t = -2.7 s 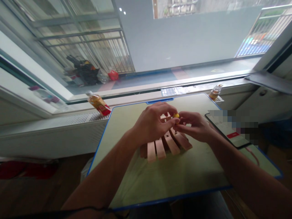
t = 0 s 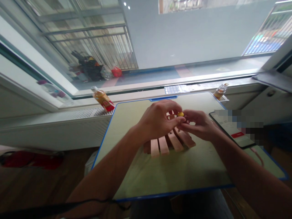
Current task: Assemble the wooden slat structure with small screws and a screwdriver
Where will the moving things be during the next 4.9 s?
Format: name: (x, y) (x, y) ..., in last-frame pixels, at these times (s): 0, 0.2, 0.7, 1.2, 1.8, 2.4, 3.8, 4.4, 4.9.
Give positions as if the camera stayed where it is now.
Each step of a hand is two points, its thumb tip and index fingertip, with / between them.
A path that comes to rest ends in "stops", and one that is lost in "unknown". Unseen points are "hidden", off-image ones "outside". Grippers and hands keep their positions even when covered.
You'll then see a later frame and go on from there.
left hand: (181, 118)/(181, 116) (179, 119)/(187, 115) (179, 117)/(183, 115) (178, 118)/(183, 115) (179, 117)/(183, 114) (182, 118)/(185, 111) (183, 118)/(186, 113) (186, 118)/(184, 114) (184, 116)/(182, 114)

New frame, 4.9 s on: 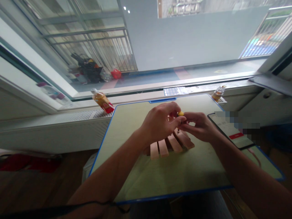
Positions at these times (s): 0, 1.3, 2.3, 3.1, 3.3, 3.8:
right hand: (178, 126)/(181, 128) (177, 127)/(181, 124) (175, 128)/(179, 124) (176, 126)/(177, 125) (176, 126)/(176, 123) (173, 129)/(175, 129)

